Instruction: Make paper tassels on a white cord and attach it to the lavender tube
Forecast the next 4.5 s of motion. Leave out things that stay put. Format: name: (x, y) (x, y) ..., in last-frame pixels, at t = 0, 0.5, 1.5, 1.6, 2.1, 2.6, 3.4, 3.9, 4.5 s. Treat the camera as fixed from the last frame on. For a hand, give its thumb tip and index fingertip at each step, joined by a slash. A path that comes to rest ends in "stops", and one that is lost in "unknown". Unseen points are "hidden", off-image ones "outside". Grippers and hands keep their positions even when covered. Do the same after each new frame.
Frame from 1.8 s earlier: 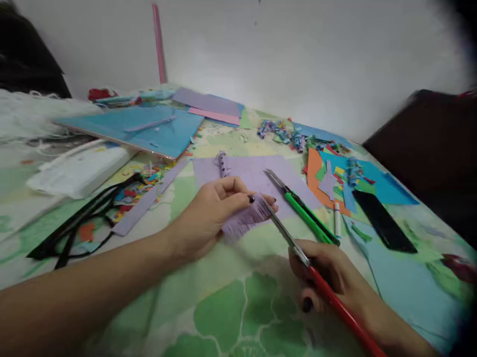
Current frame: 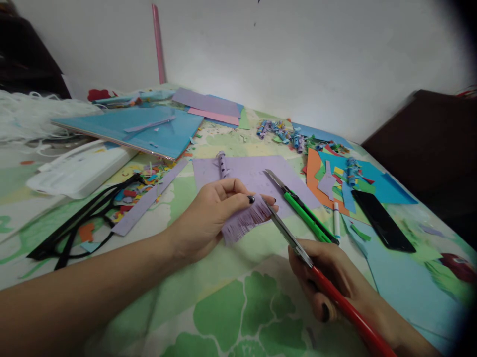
right hand: (303, 312)/(316, 287) (293, 302)/(315, 287) (290, 297)/(314, 286) (293, 306)/(315, 287) (312, 316)/(315, 288) (305, 312)/(315, 284) (317, 316)/(314, 286) (308, 313)/(312, 285) (300, 310)/(314, 288)

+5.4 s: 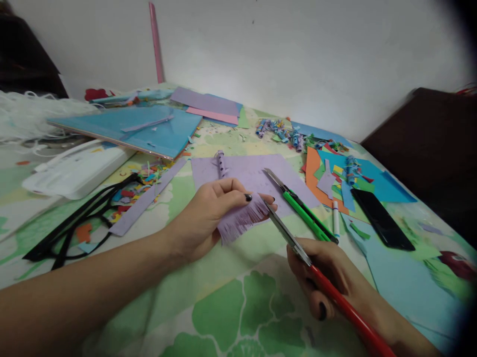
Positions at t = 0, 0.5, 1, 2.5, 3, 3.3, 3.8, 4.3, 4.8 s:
right hand: (303, 314)/(314, 285) (292, 305)/(314, 284) (287, 296)/(314, 284) (316, 307)/(313, 284) (313, 309)/(308, 282) (303, 311)/(312, 285) (291, 299)/(315, 285) (289, 297)/(315, 284) (289, 294)/(313, 283)

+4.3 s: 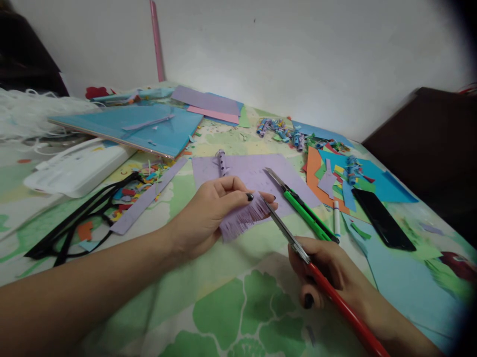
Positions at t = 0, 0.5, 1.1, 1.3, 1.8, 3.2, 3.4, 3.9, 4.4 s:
right hand: (290, 296)/(316, 283) (290, 293)/(314, 282) (319, 312)/(317, 285) (314, 311)/(315, 285) (296, 304)/(315, 287) (322, 309)/(313, 284) (317, 309)/(314, 284) (302, 304)/(316, 284) (294, 301)/(317, 285)

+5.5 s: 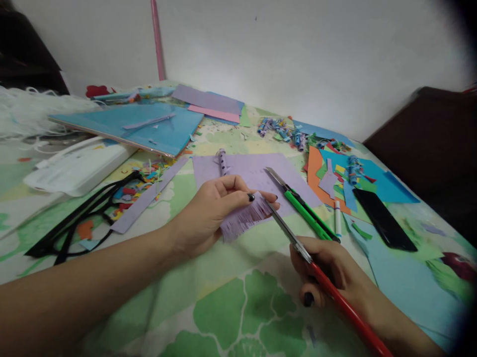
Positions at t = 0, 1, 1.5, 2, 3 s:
scissors with red and yellow handles: (309, 261) (328, 237) (332, 237) (370, 276) hidden
fringed lavender paper strip: (245, 216) (242, 217) (241, 228) (235, 234) hidden
left hand: (258, 197)/(248, 198) (261, 199)/(250, 199) (268, 218)/(257, 216) (261, 247)/(259, 221) unknown
right hand: (292, 295)/(317, 285) (316, 262)/(317, 251) (324, 251)/(326, 219) unknown

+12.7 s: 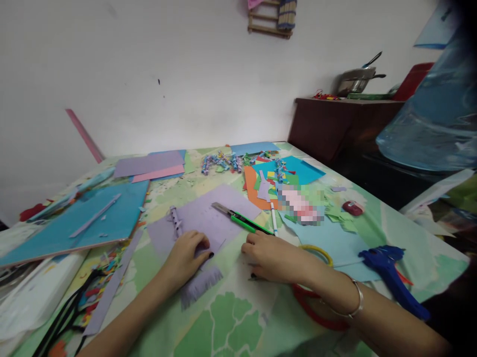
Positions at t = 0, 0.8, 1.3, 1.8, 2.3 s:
small plain lavender paper piece: (211, 239) (213, 239) (207, 242) (197, 246) (197, 243)
left hand: (209, 250)/(208, 250) (208, 244)/(211, 238) (205, 243)/(208, 242) (203, 235)/(203, 235) (198, 234)/(200, 225)
right hand: (254, 271)/(251, 261) (260, 264)/(252, 259) (258, 241)/(253, 238) (254, 218)/(256, 217) (293, 208)/(286, 210)

